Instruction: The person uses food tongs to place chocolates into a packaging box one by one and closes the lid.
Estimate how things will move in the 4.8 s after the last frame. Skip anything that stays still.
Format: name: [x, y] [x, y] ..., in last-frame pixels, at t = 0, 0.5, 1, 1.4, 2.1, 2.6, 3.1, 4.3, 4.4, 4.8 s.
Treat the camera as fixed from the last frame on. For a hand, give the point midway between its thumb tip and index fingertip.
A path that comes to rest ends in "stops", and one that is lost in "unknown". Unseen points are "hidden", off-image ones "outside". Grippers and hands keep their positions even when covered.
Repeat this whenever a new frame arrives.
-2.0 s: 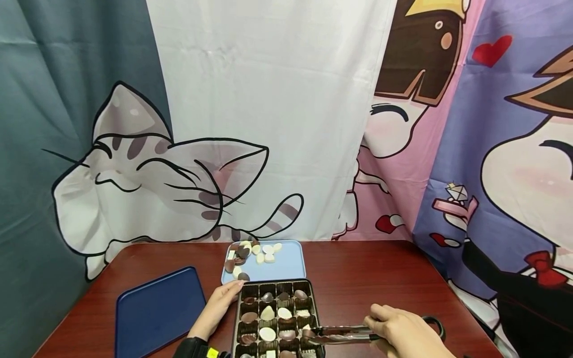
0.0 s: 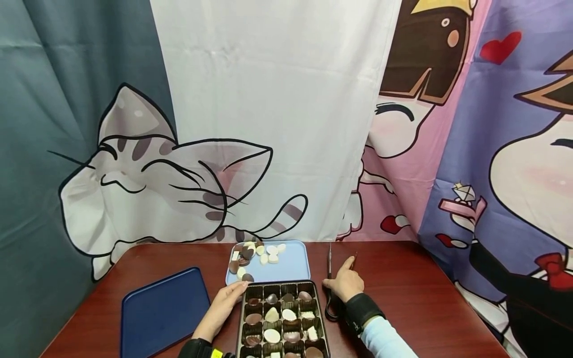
dark blue box lid: [165, 313] [165, 313] [165, 313] [165, 313] [156, 314] [152, 315] [159, 308] [292, 275] [292, 276] [288, 303]
left hand: [242, 282] [241, 282] [243, 282] [244, 282] [130, 307] [91, 332] [105, 315] [258, 265] [252, 263] [246, 280]
right hand: [332, 270] [334, 267] [347, 283] [345, 285] [314, 273] [302, 283] [302, 282] [313, 267] [318, 268] [315, 288]

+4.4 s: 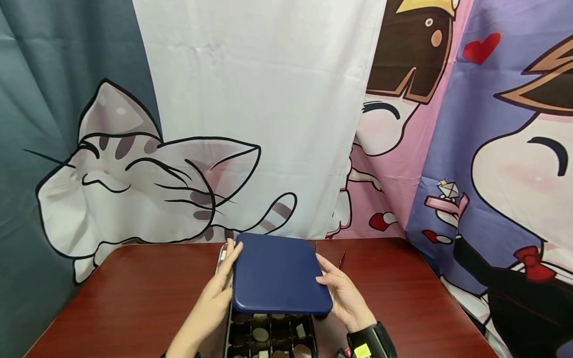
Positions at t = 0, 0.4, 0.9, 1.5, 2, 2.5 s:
dark blue box lid: [279, 274] [276, 302] [272, 316] [270, 322] stops
left hand: [239, 262] [235, 280] [231, 297] [233, 303] stops
right hand: [306, 266] [304, 286] [300, 303] [295, 305] stops

